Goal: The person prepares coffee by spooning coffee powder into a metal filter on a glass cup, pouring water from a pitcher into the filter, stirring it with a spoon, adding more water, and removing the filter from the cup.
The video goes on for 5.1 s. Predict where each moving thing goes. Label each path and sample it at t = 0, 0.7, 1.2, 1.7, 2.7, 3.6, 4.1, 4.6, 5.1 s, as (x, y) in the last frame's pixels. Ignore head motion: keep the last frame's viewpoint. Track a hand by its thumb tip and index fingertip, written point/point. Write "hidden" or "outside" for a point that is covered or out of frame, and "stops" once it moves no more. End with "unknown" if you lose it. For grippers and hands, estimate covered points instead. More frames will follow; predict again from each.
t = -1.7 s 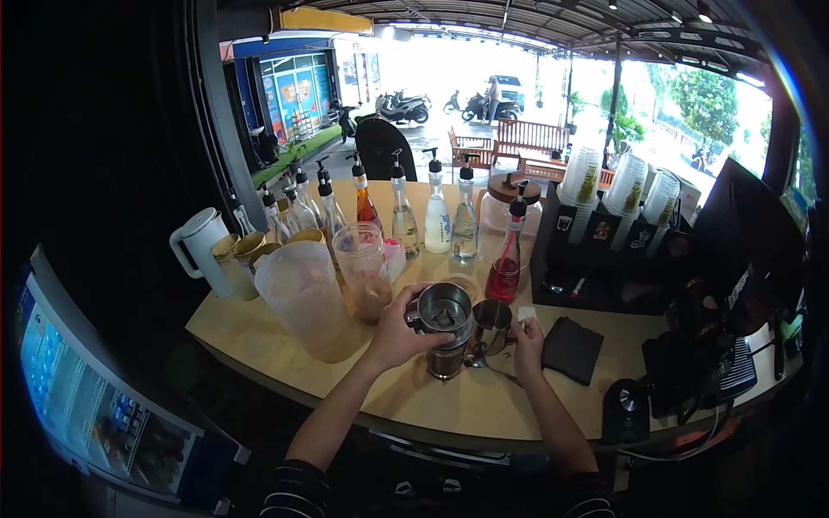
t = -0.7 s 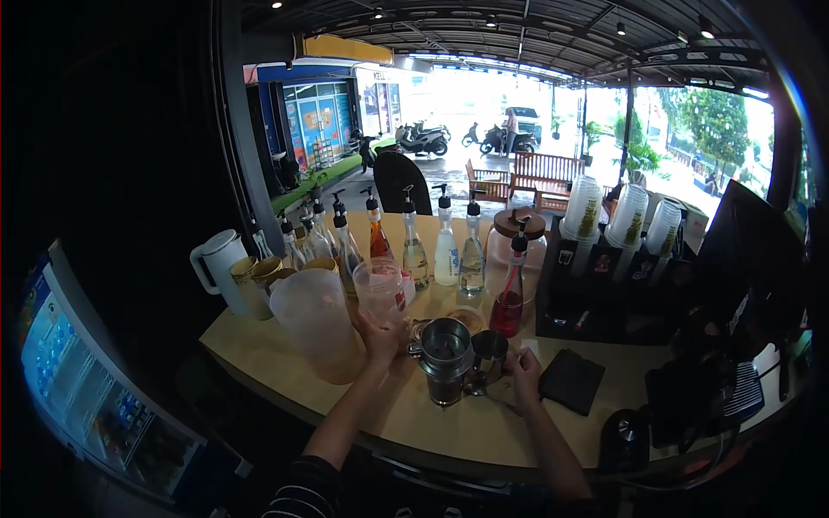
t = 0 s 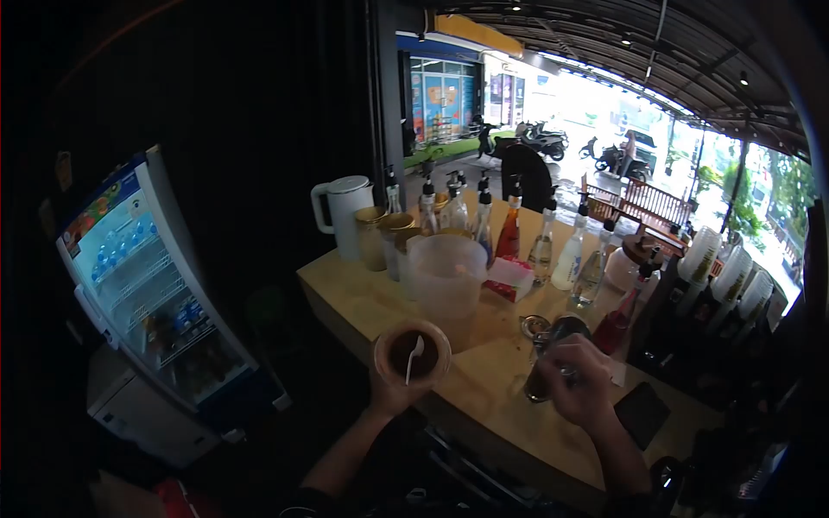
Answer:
clear plastic coffee powder jar: (411, 359) (339, 337) (349, 342) (342, 335) (456, 326) (510, 300) stops
white plastic spoon: (413, 357) hidden hidden hidden (494, 296) (611, 339) (602, 334) (607, 337) (595, 353)
left hand: (440, 378)/(400, 331) (363, 345)/(320, 324) (365, 344)/(320, 323) (363, 342)/(319, 321) (459, 367)/(423, 309) (522, 337)/(492, 298) stops
right hand: (547, 365)/(549, 360) (357, 363)/(351, 346) (359, 365)/(352, 356) (347, 360)/(343, 348) (528, 298)/(515, 296) (627, 357)/(623, 347) (620, 351)/(615, 341) (623, 357)/(619, 346) (610, 373)/(608, 360)

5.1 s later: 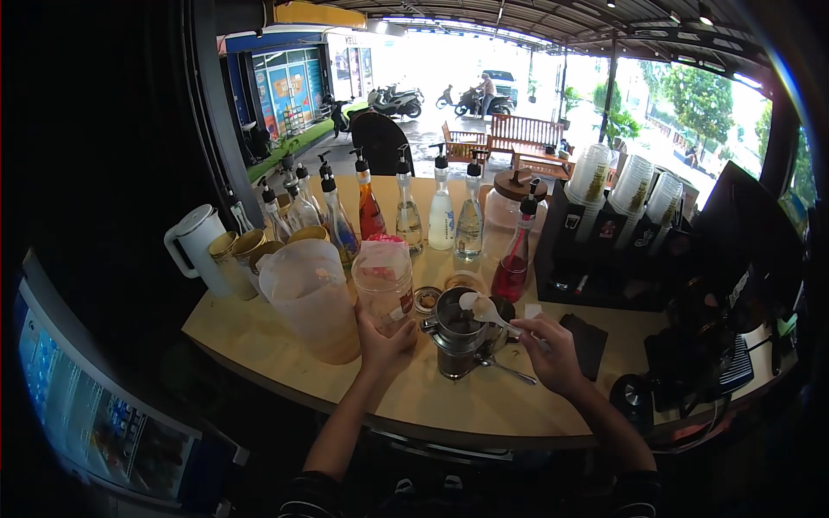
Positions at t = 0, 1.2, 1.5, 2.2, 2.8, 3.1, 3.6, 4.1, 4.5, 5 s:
small steel pitcher: (499, 324) (499, 324) (499, 324) (500, 322) (532, 300) (520, 294) (504, 289) (497, 289) stops
left hand: (413, 322)/(369, 293) (382, 362)/(355, 330) (441, 361)/(412, 312) (469, 346)/(442, 298) stops
right hand: (523, 335)/(515, 322) (389, 252)/(396, 243) (508, 273)/(509, 262) (520, 321)/(517, 329) (558, 286)/(564, 290) (543, 275)/(557, 277) (517, 271)/(530, 269) (508, 268)/(524, 266) (505, 270)/(520, 265) (501, 272)/(519, 267)

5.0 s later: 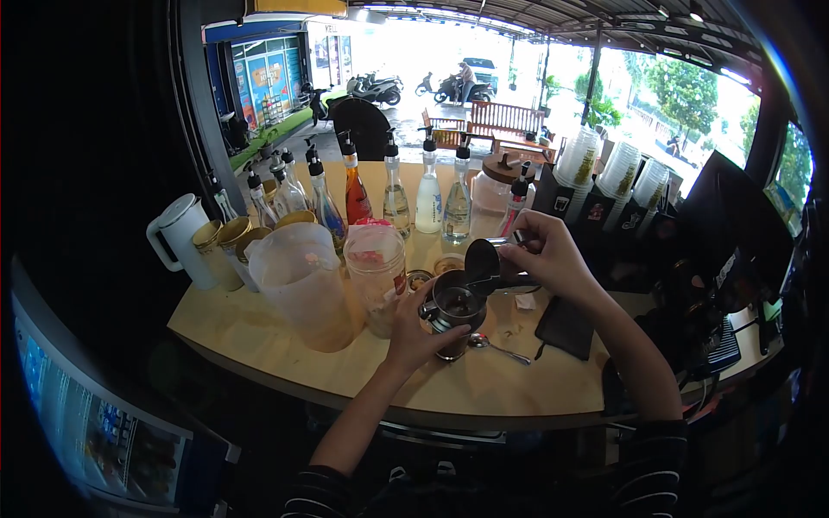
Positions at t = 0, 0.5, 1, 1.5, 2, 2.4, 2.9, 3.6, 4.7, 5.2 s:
small steel pitcher: (494, 265) (491, 263) (494, 261) (496, 254) (498, 251) (491, 248) (509, 264) (490, 289) hidden hidden
metal spoon: (499, 348) (499, 348) (499, 348) (499, 348) (499, 348) (499, 348) (499, 348) (499, 348) (474, 296) (485, 289)
left hand: (466, 329)/(437, 279) (467, 329)/(438, 279) (467, 329)/(438, 279) (468, 329)/(439, 279) (466, 329)/(438, 281) (467, 328)/(438, 280) (466, 329)/(437, 281) (467, 328)/(437, 283) (472, 326)/(446, 273) (471, 324)/(451, 268)
right hand: (500, 250)/(517, 246) (498, 251)/(506, 242) (505, 248)/(514, 239) (502, 238)/(512, 230) (508, 232)/(517, 228) (496, 233)/(511, 228) (522, 243)/(533, 249) (509, 297)/(518, 291) (496, 311)/(482, 296) (506, 300)/(500, 287)

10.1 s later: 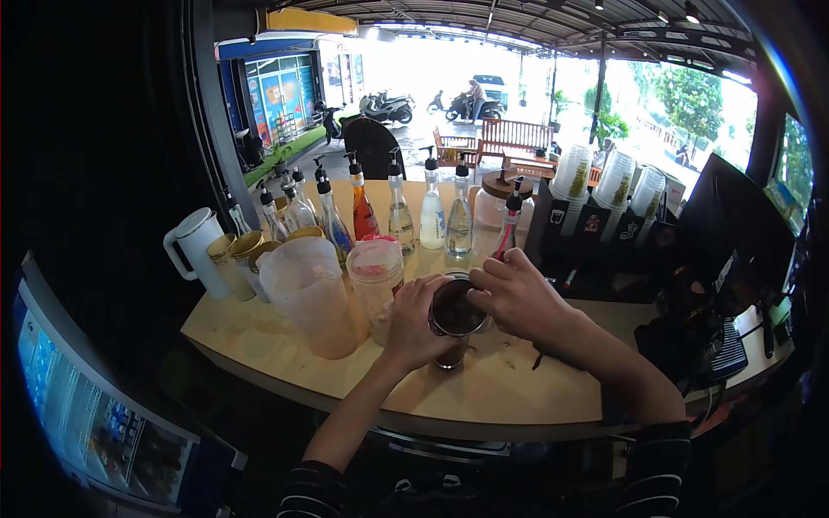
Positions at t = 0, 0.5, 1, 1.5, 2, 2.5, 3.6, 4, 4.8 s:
right hand: (485, 308)/(484, 303) (482, 302)/(479, 300) (482, 304)/(479, 298) (485, 306)/(483, 300) (483, 304)/(478, 301) (493, 298)/(484, 282) (483, 313)/(477, 302) (490, 315)/(488, 311) (480, 320)/(474, 307)

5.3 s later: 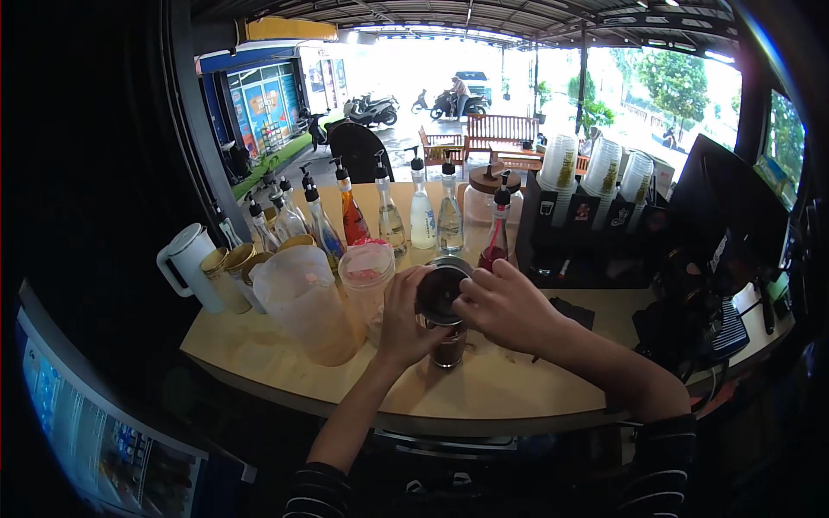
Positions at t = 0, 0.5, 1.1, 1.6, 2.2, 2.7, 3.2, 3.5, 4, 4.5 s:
small steel pitcher: hidden (485, 307) (485, 307) (485, 307) (492, 299) (496, 259) (473, 260) (471, 263) stops
metal spoon: (455, 300) (470, 289) (470, 296) (450, 264) (417, 279) (414, 279) (412, 279) (415, 280) (417, 282) (420, 286)
left hand: (453, 322)/(429, 268) (455, 328)/(426, 273) (459, 317)/(437, 268) (453, 274)/(444, 272) (422, 275)/(418, 273) (413, 277)/(407, 268) (414, 278)/(406, 268) (416, 279)/(409, 271) (420, 281)/(412, 272) (419, 284)/(414, 277)
right hand: (475, 315)/(470, 305) (488, 296)/(482, 290) (488, 294)/(484, 286) (500, 251)/(494, 250) (508, 284)/(508, 291) (509, 238)/(518, 237) (482, 242)/(496, 233) (477, 246)/(493, 236) stops

